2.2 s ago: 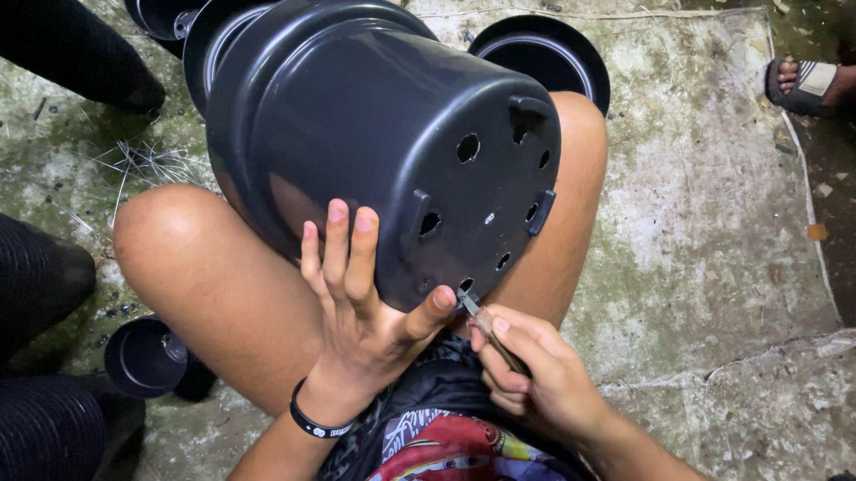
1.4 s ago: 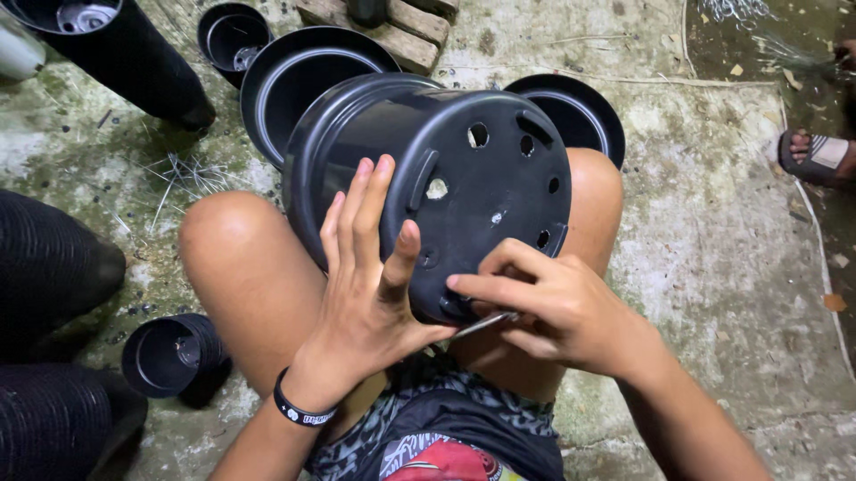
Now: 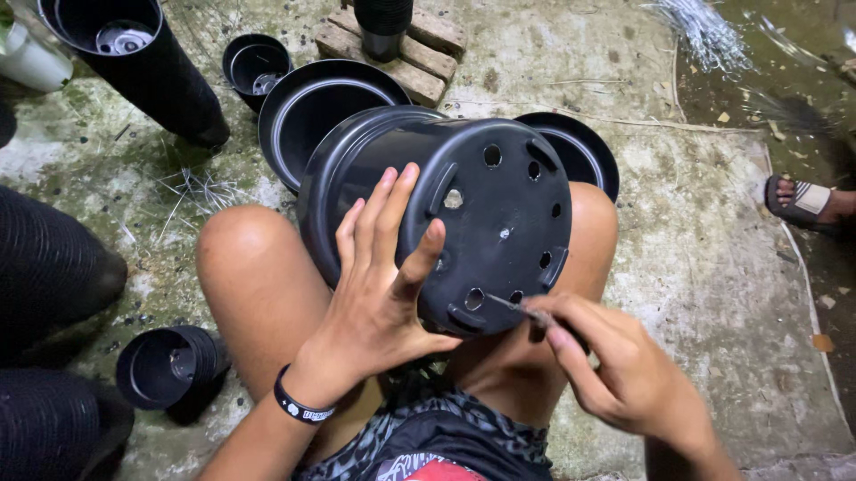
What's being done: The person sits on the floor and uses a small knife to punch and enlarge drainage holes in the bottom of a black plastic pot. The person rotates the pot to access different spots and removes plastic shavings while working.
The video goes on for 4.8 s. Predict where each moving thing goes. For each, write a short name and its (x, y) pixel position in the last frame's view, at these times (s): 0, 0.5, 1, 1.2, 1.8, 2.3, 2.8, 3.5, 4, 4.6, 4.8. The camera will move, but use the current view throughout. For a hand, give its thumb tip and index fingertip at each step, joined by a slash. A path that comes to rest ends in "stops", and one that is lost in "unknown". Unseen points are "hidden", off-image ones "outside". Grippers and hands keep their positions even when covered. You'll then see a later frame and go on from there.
large black plastic pot with drainage holes: (435, 218) (425, 214) (420, 214) (415, 215) (411, 204) (408, 192) (412, 194) (417, 194) stops
small knife: (532, 315) (516, 292) (495, 286) (500, 279) (503, 295) (504, 292) (507, 298) (500, 313) (498, 316) (496, 320) (495, 322)
left hand: (478, 348)/(440, 225) (482, 353)/(486, 239) (486, 349)/(506, 249) (485, 349)/(500, 250) (491, 320)/(505, 282) (489, 314)/(497, 293) (496, 313)/(501, 299) (500, 324)/(496, 313) (491, 324)/(495, 307) (498, 316)/(503, 304) (502, 322)/(504, 310)
right hand: (546, 336)/(524, 304) (543, 327)/(522, 276) (561, 327)/(507, 247) (567, 332)/(524, 246) (563, 340)/(529, 275) (562, 341)/(526, 287) (540, 345)/(521, 293) (549, 355)/(518, 291) (557, 363)/(522, 291) (520, 354)/(516, 331) (549, 378)/(524, 309)

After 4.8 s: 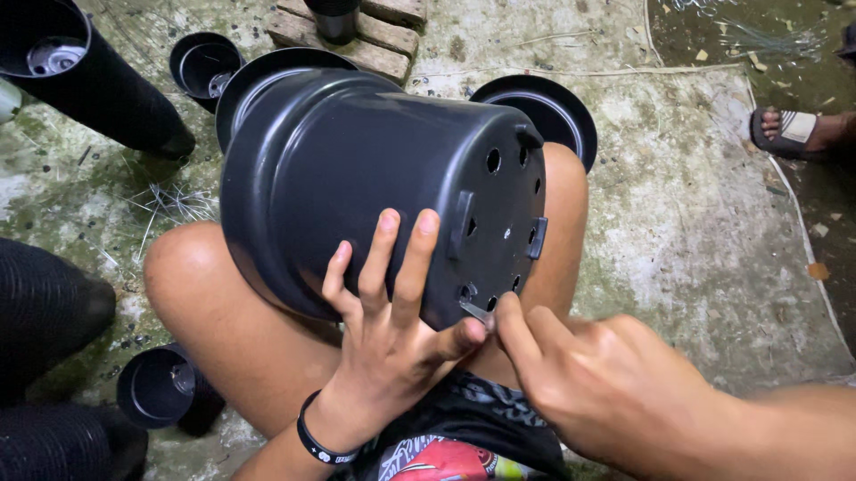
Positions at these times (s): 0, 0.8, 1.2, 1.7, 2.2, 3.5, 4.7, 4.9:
large black plastic pot with drainage holes: (383, 198) (383, 202) (390, 207) (391, 201) (398, 209) stops
small knife: (484, 317) (481, 313) (480, 300) (498, 314) (519, 332) (490, 293) stops
left hand: (489, 321)/(481, 321) (486, 322)/(499, 325) (482, 309)/(489, 315) (491, 328)/(499, 331) (501, 323)/(468, 308) (485, 319)/(471, 315) (491, 324)/(479, 333) (484, 321)/(479, 336)
right hand: (546, 367)/(513, 299) (499, 347)/(499, 328) (501, 303)/(496, 338) (520, 320)/(499, 347) (545, 364)/(532, 342) (526, 322)/(523, 302) (499, 312)/(530, 315) (508, 308)/(517, 291)

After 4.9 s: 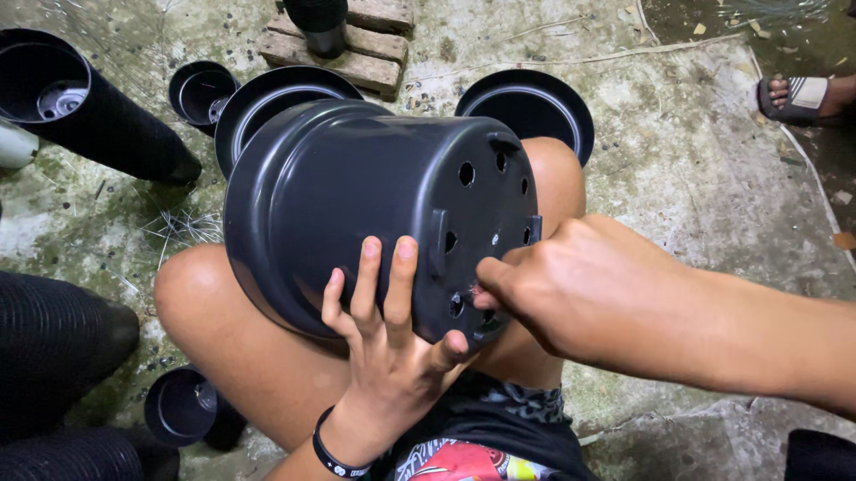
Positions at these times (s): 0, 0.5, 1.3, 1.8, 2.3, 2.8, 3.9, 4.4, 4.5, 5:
large black plastic pot with drainage holes: (380, 222) (381, 224) (386, 231) (396, 230) (393, 221) (381, 218) (389, 223) (392, 223) (394, 221) (391, 215)
small knife: (476, 293) (475, 297) (501, 286) (483, 232) (477, 256) (466, 241) (467, 268) (464, 272) (463, 275) (464, 266)
left hand: (480, 319)/(455, 336) (484, 320)/(438, 330) (489, 330)/(409, 311) (486, 331)/(424, 317) (477, 327)/(459, 333) (467, 323)/(457, 335) (471, 326)/(452, 345) (473, 328)/(448, 349) (472, 329)/(448, 349) (464, 331)/(458, 348)
right hand: (498, 305)/(508, 287) (533, 302)/(526, 286) (559, 302)/(528, 255) (555, 261)/(515, 220) (500, 279)/(488, 235) (538, 275)/(490, 221) (520, 292)/(496, 233) (523, 306)/(500, 245) (516, 316)/(512, 267) (468, 283)/(490, 294)

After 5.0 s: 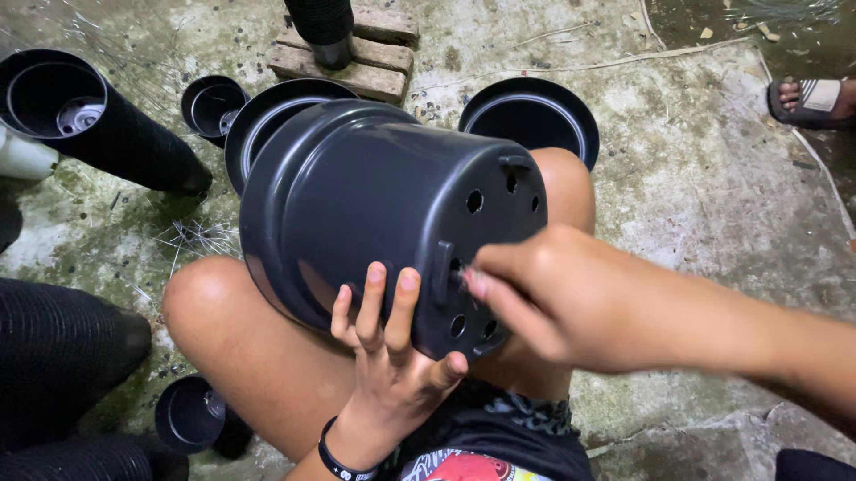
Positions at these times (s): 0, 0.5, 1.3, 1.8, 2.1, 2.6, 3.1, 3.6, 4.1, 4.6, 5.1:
large black plastic pot with drainage holes: (392, 224) (391, 226) (384, 227) (391, 234) (389, 235) (397, 237) (395, 240) (394, 246) (397, 259) (406, 260) (401, 252)
small knife: (464, 274) (471, 267) (498, 284) (493, 265) (489, 273) (463, 264) (471, 263) (515, 251) (475, 247) (454, 250) (470, 249)
left hand: (467, 337)/(457, 355) (470, 328)/(461, 347) (489, 349)/(502, 360) (487, 341)/(501, 336) (482, 345)/(497, 348) (473, 335)/(461, 356) (488, 336)/(470, 356) (492, 342)/(431, 344) (492, 350)/(413, 318) (492, 352)/(392, 303) (490, 349)/(380, 325)
right hand: (467, 291)/(491, 302) (492, 257)/(471, 301) (506, 288)/(502, 316) (503, 294)/(506, 275) (504, 286)/(504, 290) (525, 283)/(509, 251) (501, 286)/(508, 272) (555, 269)/(548, 245) (440, 246)/(441, 224) (444, 233)/(437, 212) (488, 256)/(448, 223)

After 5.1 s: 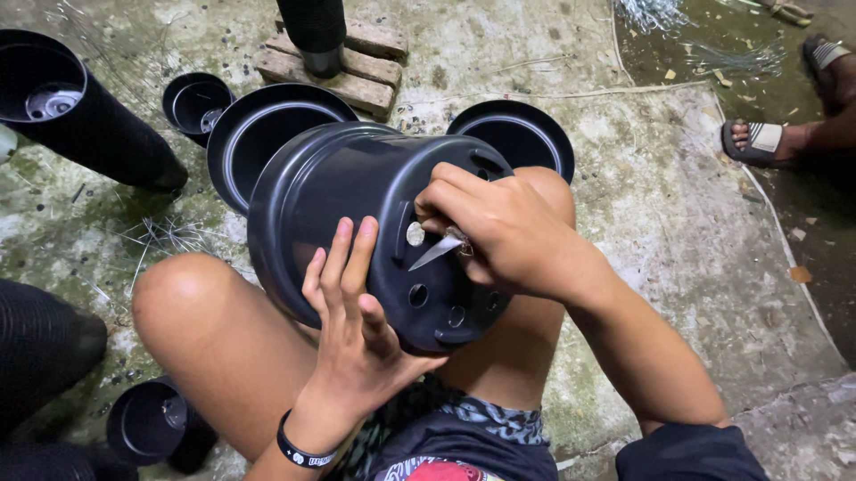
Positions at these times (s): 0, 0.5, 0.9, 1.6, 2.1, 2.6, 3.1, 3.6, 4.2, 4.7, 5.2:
large black plastic pot with drainage holes: (383, 237) (381, 243) (378, 241) (388, 237) (382, 234) (362, 216) (378, 226) (373, 221) (369, 226) (378, 222) (377, 225)
small knife: (449, 242) (479, 227) (485, 234) (538, 243) (525, 265) (511, 249) (507, 247) (509, 241) (519, 266) stops
left hand: (464, 342)/(359, 297) (463, 348)/(356, 284) (468, 341)/(374, 290) (419, 342)/(302, 251) (423, 352)/(336, 285) (429, 349)/(411, 323) (439, 346)/(368, 286) (444, 340)/(385, 297) (435, 355)/(390, 329) (431, 368)/(435, 360) (431, 349)/(420, 349)
right hand: (467, 250)/(430, 214) (465, 227)/(456, 213) (455, 227)/(469, 218) (544, 262)/(541, 242) (532, 284)/(544, 280) (524, 259)/(531, 257) (534, 267)/(538, 250) (537, 254)/(540, 244) (526, 269)/(518, 284) (527, 271)/(516, 293) (524, 271)/(513, 287)

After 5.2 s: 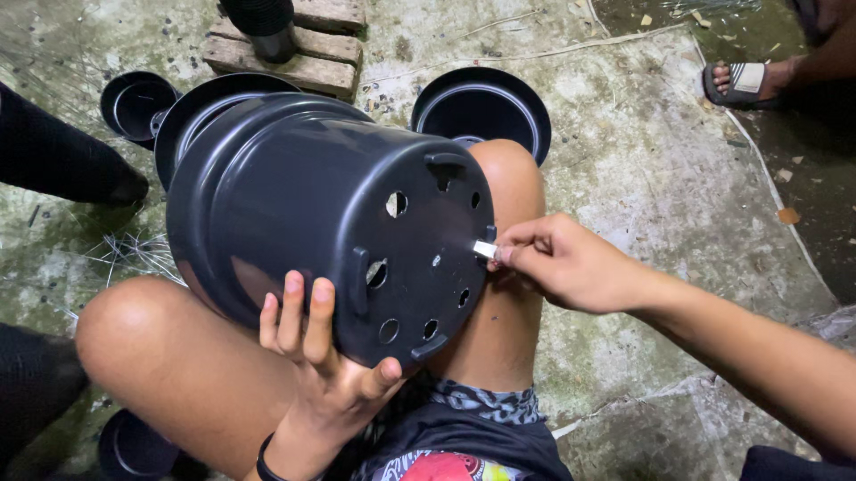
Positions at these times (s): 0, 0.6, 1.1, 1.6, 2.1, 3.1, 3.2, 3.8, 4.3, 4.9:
large black plastic pot with drainage holes: (332, 227) (327, 224) (322, 227) (328, 225) (328, 227) (330, 226) (331, 226) (347, 241) (357, 240) (336, 239)
small knife: (495, 253) (496, 243) (494, 251) (497, 248) (495, 251) (493, 263) (495, 262) (505, 286) (507, 272) (502, 211)
left hand: (409, 349)/(389, 359) (412, 341)/(385, 351) (416, 340)/(389, 350) (427, 342)/(390, 349) (428, 342)/(386, 352) (422, 345)/(383, 367) (422, 342)/(387, 366) (414, 346)/(294, 298) (399, 347)/(261, 275) (400, 349)/(302, 308)
right hand: (499, 253)/(490, 270) (547, 271)/(516, 234) (502, 256)/(493, 255) (505, 262)/(500, 257) (508, 263)/(505, 259) (504, 262)/(495, 282) (502, 263)/(496, 282) (519, 302)/(507, 306) (498, 285)/(489, 264) (519, 232)/(514, 207)

